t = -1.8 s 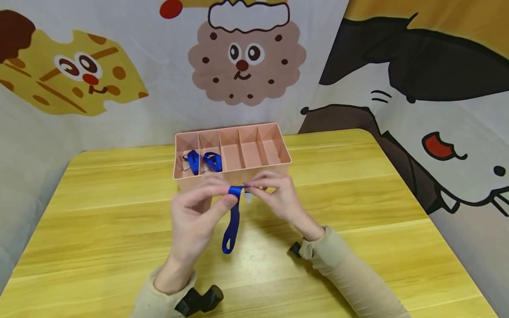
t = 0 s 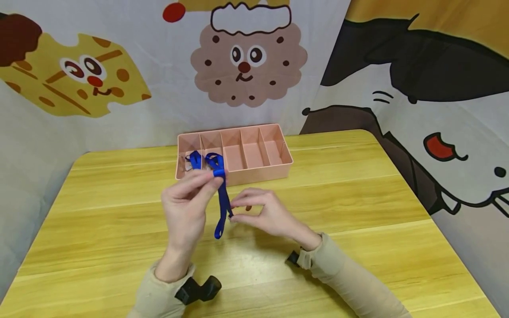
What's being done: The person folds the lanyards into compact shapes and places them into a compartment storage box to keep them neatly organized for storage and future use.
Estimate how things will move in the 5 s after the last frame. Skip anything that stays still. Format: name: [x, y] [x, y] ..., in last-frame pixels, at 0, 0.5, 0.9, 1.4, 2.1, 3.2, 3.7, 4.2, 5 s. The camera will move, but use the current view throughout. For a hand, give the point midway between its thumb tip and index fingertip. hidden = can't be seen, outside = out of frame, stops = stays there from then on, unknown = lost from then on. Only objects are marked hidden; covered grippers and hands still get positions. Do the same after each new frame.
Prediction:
blue lanyard: [223, 201] [229, 201] [233, 202] [237, 202] [267, 178] [264, 180] [263, 182] [259, 183] [258, 200]
left hand: [221, 178] [230, 178] [235, 179] [230, 173] [263, 188] [264, 191] [262, 190] stops
right hand: [231, 213] [235, 203] [235, 205] [238, 206] [269, 178] [264, 181] [263, 182] [266, 173] [264, 180]

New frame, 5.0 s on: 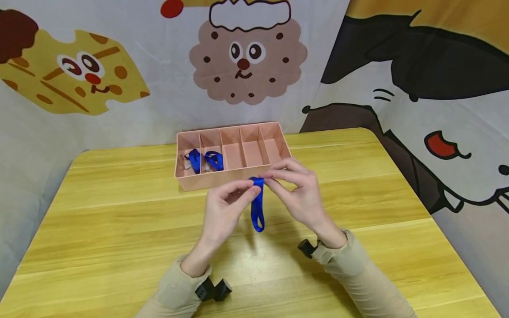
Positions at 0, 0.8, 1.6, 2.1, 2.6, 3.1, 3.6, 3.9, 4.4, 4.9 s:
left hand: [258, 189] [264, 192] [253, 186] [251, 185] [248, 184] [249, 184] [259, 184] [259, 186] stops
right hand: [264, 178] [270, 174] [262, 181] [258, 187] [255, 189] [254, 192] [262, 182] stops

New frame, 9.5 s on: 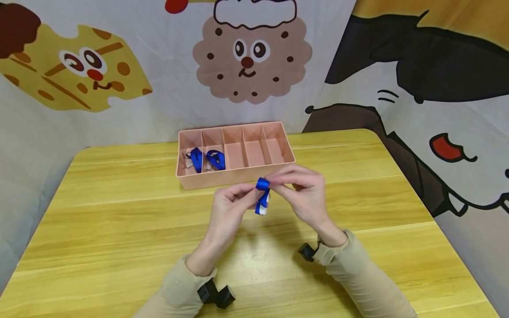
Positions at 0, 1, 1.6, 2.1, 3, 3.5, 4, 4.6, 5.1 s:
blue lanyard: [262, 193] [260, 194] [250, 184] [256, 184] [255, 183] [256, 183] [256, 182] [251, 181] [233, 171]
left hand: [263, 189] [260, 186] [250, 178] [254, 179] [252, 179] [254, 180] [254, 180] [249, 177] [233, 168]
right hand: [269, 182] [268, 187] [261, 182] [261, 181] [261, 178] [262, 179] [260, 177] [262, 173] [293, 153]

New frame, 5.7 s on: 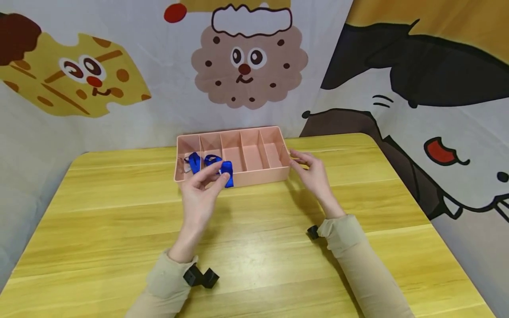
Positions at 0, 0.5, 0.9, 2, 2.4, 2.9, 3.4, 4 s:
blue lanyard: [227, 173] [220, 167] [221, 150] [228, 126] [232, 139] [233, 147] [234, 153] hidden
left hand: [226, 170] [219, 162] [222, 146] [231, 123] [234, 136] [236, 144] [237, 150] unknown

